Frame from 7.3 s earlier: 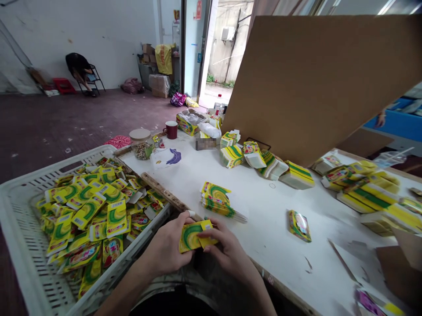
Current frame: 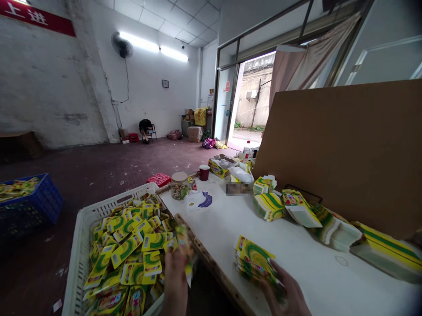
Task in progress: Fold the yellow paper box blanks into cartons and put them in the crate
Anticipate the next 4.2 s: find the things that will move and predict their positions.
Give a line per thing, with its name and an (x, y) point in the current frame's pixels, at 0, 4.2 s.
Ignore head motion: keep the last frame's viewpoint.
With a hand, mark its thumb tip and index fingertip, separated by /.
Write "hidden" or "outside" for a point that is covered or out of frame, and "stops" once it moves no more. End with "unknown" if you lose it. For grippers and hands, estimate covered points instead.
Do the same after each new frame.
left hand: (188, 253)/(184, 241) outside/(225, 279)

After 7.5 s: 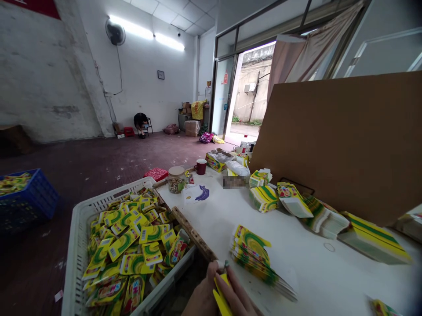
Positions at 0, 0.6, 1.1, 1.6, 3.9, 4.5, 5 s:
yellow paper carton: (222, 294) (227, 291) (160, 258) (107, 233) stops
yellow paper carton: (253, 242) (253, 242) (251, 244) (255, 244) (249, 290) (234, 294) (224, 289)
left hand: (226, 292)/(228, 273) outside/(226, 267) (173, 232)/(156, 230) (204, 257)/(199, 248) (228, 301)/(237, 282) (230, 304)/(226, 267) outside/(222, 281)

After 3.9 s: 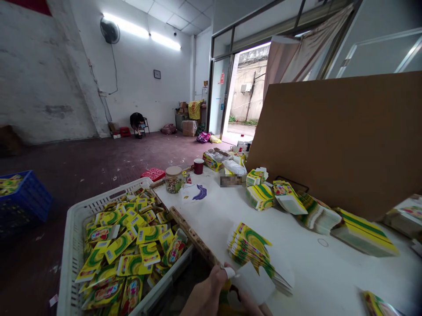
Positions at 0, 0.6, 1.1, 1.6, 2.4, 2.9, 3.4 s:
yellow paper carton: (245, 285) (231, 290) (221, 286) (219, 273) (99, 252) stops
yellow paper carton: (254, 241) (254, 241) (254, 241) (254, 241) (257, 241) (201, 266) (220, 263)
left hand: (225, 298)/(234, 278) (227, 300)/(224, 264) outside/(220, 278) (216, 286)/(210, 254) (203, 255)/(204, 250) (202, 259)/(209, 256) (211, 266)/(216, 254)

